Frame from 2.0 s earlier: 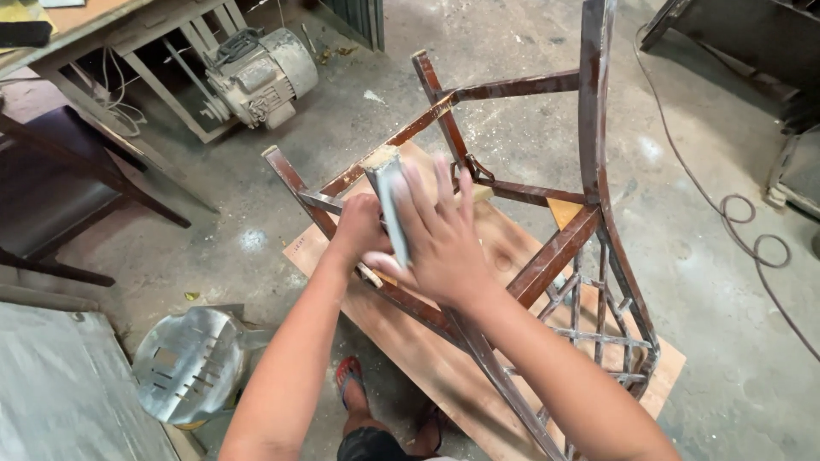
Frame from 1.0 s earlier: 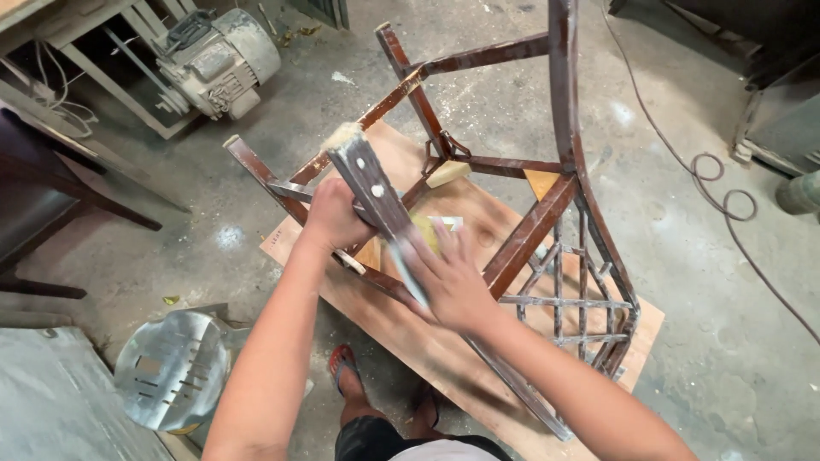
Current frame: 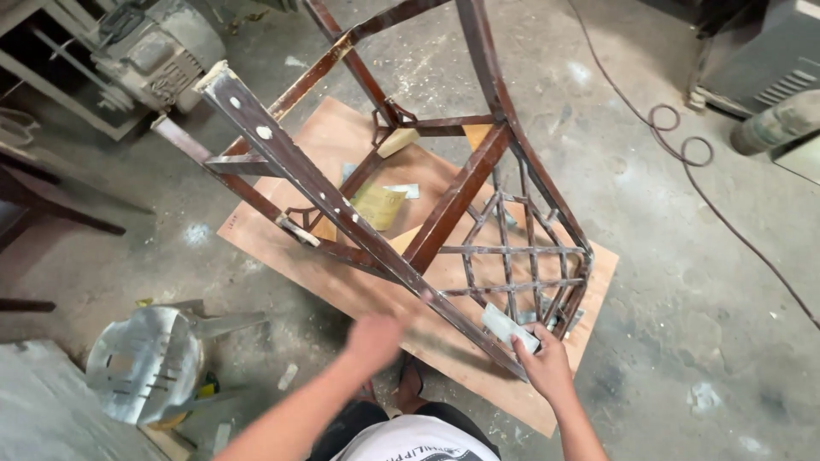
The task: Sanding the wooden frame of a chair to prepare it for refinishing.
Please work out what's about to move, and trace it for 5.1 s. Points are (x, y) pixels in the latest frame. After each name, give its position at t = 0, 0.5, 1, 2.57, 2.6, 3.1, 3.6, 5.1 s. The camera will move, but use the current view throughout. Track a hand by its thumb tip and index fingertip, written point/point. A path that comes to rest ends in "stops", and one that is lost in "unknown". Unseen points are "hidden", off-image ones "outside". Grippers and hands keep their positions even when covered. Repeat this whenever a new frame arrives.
folded gray-blue sandpaper: (509, 329) (450, 385) (482, 443) outside outside hidden hidden (512, 260)
left hand: (383, 336)/(424, 296) (449, 408)/(443, 395) outside outside outside unknown
right hand: (514, 338)/(515, 339) (460, 400)/(471, 383) (480, 452)/(497, 411) outside outside unknown

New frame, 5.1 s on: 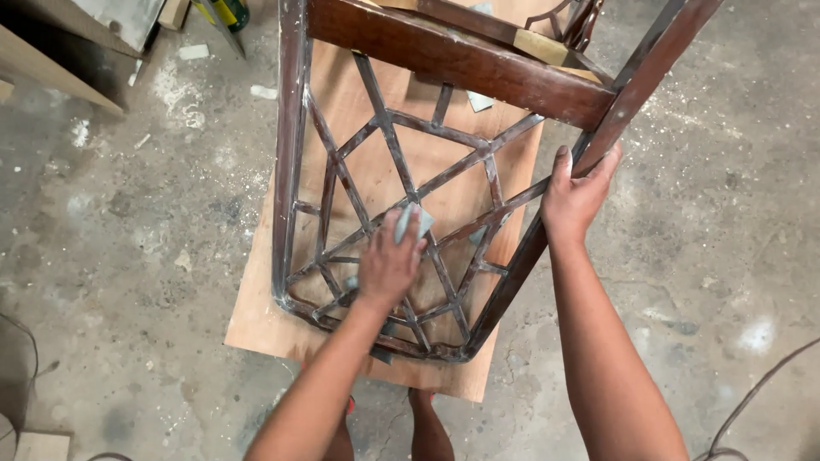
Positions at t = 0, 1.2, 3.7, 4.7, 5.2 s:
folded gray-blue sandpaper: (413, 225) (419, 220) (410, 400) (41, 320) (41, 295)
left hand: (423, 240)/(419, 209) (427, 233)/(418, 204) outside outside/(53, 288) (54, 285)/(65, 271)
right hand: (568, 146)/(614, 129) (565, 145)/(609, 128) (407, 399)/(410, 398) (74, 308)/(93, 279) (14, 315)/(43, 277)

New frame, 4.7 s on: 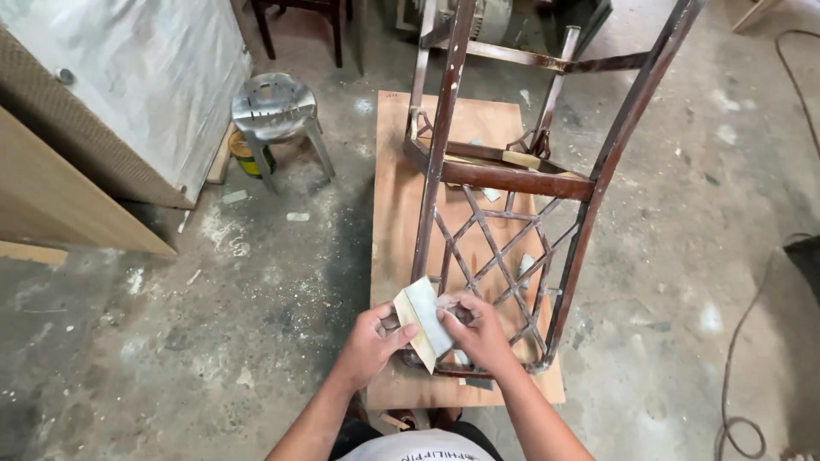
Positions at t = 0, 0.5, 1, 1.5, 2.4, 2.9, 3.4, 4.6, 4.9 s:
folded gray-blue sandpaper: (424, 323) (398, 321) (438, 249) (451, 105) (458, 68) (454, 84) (454, 69) (455, 93) (458, 85)
left hand: (419, 327)/(423, 308) (394, 318)/(392, 312) (430, 268)/(438, 242) (454, 137)/(467, 105) (484, 113)/(470, 59) (484, 124)/(466, 72) (486, 115)/(464, 56) (460, 122)/(466, 83) (459, 118)/(469, 77)
right hand: (437, 314)/(434, 301) (416, 321)/(401, 310) (487, 230)/(484, 227) (505, 147)/(514, 164) stops

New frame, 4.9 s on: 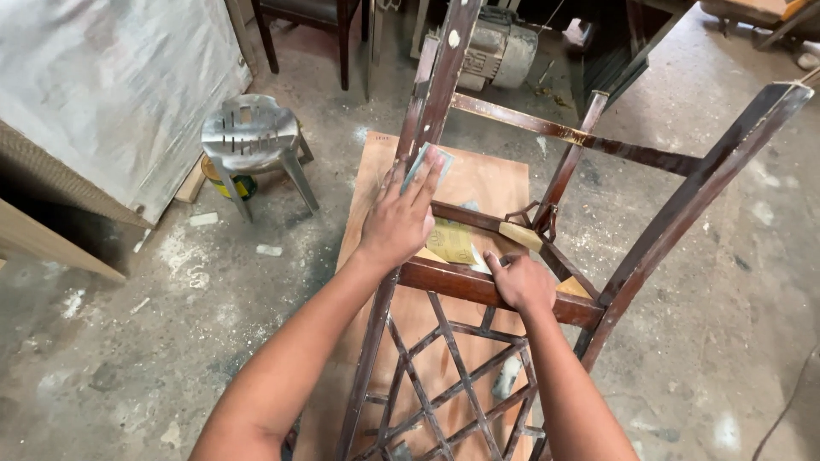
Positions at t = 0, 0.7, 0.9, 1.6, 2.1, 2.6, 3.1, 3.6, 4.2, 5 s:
folded gray-blue sandpaper: (427, 172) (424, 180) (424, 180) (419, 181) (407, 211) (410, 198) (421, 156) (445, 55) (457, 12) (457, 2)
left hand: (425, 213)/(441, 166) (452, 225)/(435, 163) (455, 228)/(434, 165) (457, 230)/(429, 163) (441, 253)/(419, 183) (452, 243)/(424, 176) (448, 194)/(421, 137) (461, 97)/(446, 40) (509, 100)/(464, 4) (506, 94)/outside

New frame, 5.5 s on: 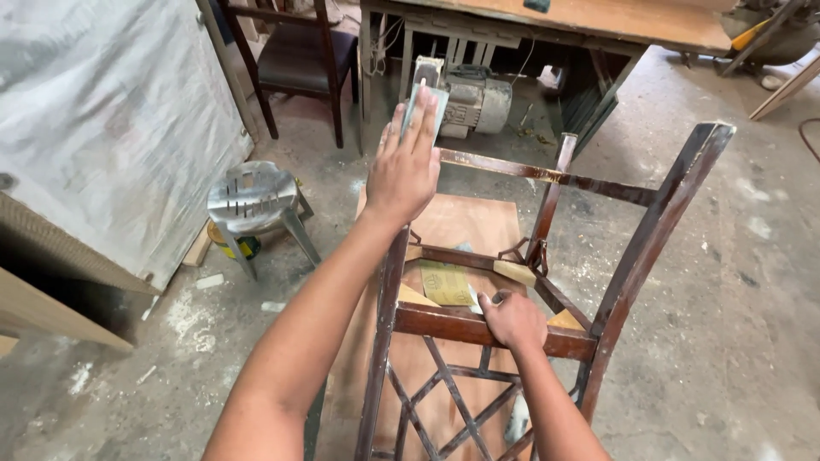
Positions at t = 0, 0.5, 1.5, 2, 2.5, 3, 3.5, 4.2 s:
folded gray-blue sandpaper: (425, 113) (425, 112) (369, 157) (406, 100) (408, 94) (406, 101) (414, 106) (411, 111)
left hand: (436, 145)/(432, 94) (432, 145)/(433, 96) (355, 128)/(392, 133) (421, 85)/(397, 116) (425, 81)/(395, 104) (424, 79)/(407, 107) (431, 72)/(423, 102) (418, 76)/(413, 103)

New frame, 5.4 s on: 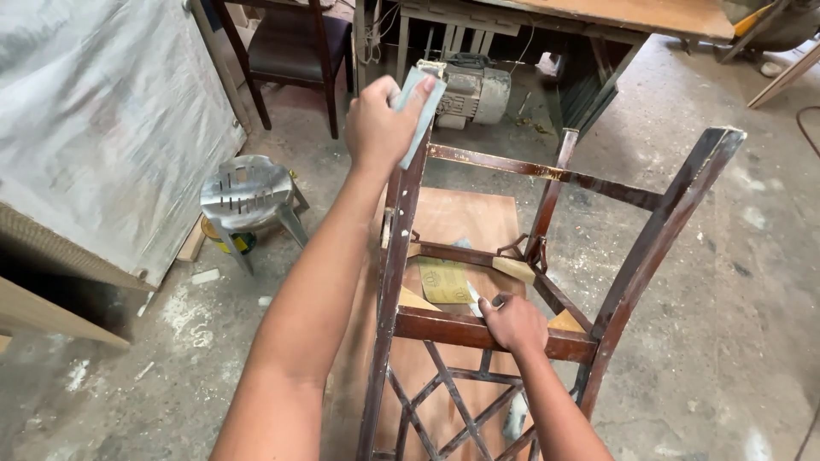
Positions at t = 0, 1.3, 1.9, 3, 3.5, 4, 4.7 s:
folded gray-blue sandpaper: (419, 113) (410, 122) (418, 105) hidden hidden outside (187, 334)
left hand: (430, 81)/(390, 115) (417, 138)/(410, 108) (468, 159)/(430, 87) unknown
right hand: (482, 300)/(499, 300) (483, 298)/(500, 307) (483, 302)/(494, 310) outside unknown

